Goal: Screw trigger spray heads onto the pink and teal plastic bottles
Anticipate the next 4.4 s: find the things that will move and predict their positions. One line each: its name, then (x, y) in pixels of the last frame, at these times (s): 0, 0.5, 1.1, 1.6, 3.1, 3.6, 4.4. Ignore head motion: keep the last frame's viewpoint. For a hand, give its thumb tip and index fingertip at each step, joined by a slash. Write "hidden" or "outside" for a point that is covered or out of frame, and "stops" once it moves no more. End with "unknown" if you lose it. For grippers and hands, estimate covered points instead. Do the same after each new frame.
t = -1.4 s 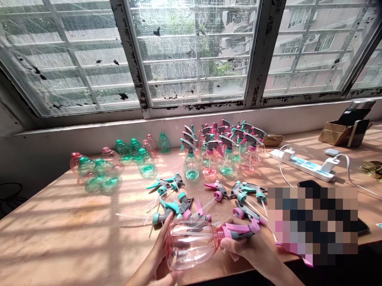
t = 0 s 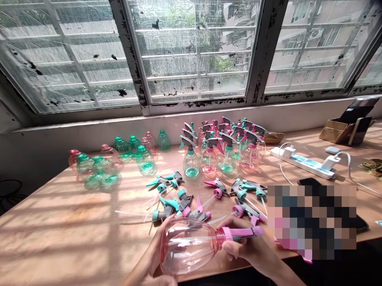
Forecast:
left hand: outside/(173, 216) (179, 267)/(173, 212) (177, 267)/(173, 213) (176, 265)/(172, 213) (177, 267)/(174, 214) (172, 275)/(172, 213) (178, 271)/(173, 214)

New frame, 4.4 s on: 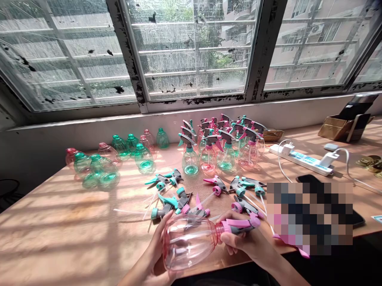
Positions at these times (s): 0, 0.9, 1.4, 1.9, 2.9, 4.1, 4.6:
left hand: (176, 269)/(172, 212) (170, 273)/(172, 214) (172, 273)/(173, 211) (173, 272)/(173, 211) (174, 259)/(171, 211) (175, 266)/(170, 210) (175, 266)/(170, 211)

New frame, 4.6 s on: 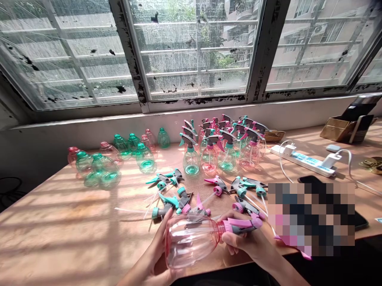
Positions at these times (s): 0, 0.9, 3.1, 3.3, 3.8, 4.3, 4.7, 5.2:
right hand: (220, 240)/(222, 233) (220, 238)/(224, 234) (219, 243)/(222, 231) (219, 245)/(222, 232) (219, 242)/(225, 233) (222, 230)/(222, 229) (219, 243)/(224, 236) (218, 242)/(224, 237)

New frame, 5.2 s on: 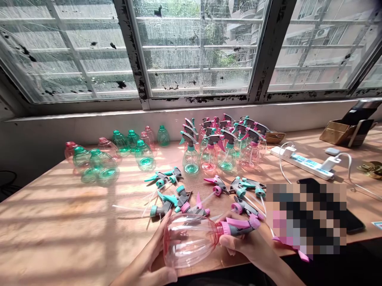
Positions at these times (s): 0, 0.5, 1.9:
clear pink plastic bottle: (190, 241) (192, 243) (196, 257)
pink and grey trigger spray head: (240, 226) (242, 227) (252, 243)
left hand: (168, 267)/(171, 211) (171, 263)/(173, 212) (162, 240)/(175, 217)
right hand: (217, 242)/(222, 237) (219, 239)/(226, 249) (230, 254)/(227, 264)

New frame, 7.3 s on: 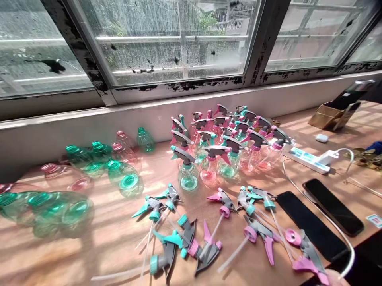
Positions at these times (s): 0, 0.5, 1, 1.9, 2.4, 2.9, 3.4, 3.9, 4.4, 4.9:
black smartphone: (332, 207) (332, 207) (326, 193) (307, 193) (306, 191) (307, 193) (310, 189) (317, 192) (314, 194) (323, 203)

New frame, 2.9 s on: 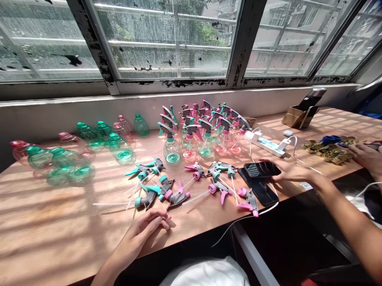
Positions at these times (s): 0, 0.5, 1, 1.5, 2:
right hand: (270, 178)/(257, 162) (275, 174)/(262, 161) (275, 177)/(266, 161) (270, 175)/(263, 165) (268, 175)/(270, 158)

